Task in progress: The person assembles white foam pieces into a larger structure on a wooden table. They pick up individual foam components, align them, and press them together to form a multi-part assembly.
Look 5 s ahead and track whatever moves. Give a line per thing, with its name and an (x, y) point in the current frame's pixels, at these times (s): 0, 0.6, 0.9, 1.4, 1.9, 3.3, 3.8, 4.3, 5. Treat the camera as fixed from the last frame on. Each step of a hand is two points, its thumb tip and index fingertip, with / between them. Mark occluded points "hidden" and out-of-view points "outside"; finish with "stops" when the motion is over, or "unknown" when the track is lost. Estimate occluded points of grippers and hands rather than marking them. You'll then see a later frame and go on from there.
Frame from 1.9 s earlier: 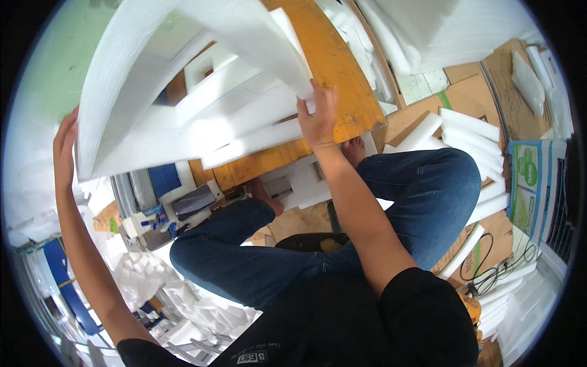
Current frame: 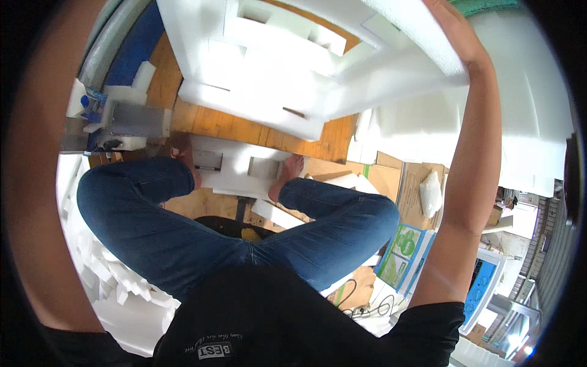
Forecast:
large white foam frame assembly: (303, 50) (280, 31) (285, 32) (283, 30) (293, 28) (270, 32) (263, 27) (279, 29) (290, 20)

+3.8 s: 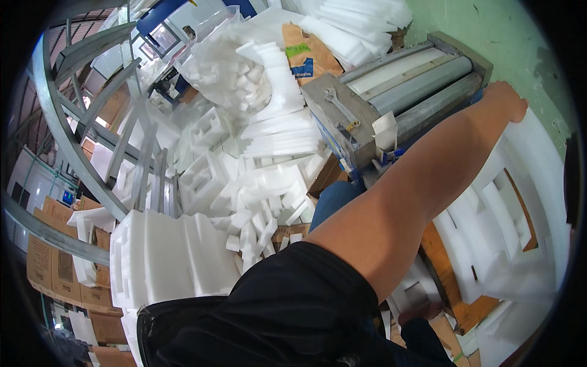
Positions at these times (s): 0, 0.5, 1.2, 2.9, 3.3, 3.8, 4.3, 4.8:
large white foam frame assembly: (504, 206) (510, 214) (518, 212) (509, 212) (513, 210) (514, 230) (505, 213) (521, 217)
left hand: (522, 103)/(509, 101) (523, 104)/(509, 98) (518, 94)/(502, 78) (520, 104)/(503, 103) (521, 102)/(502, 98) (507, 89)/(491, 76) (510, 90)/(495, 82) (499, 76)/(485, 77)

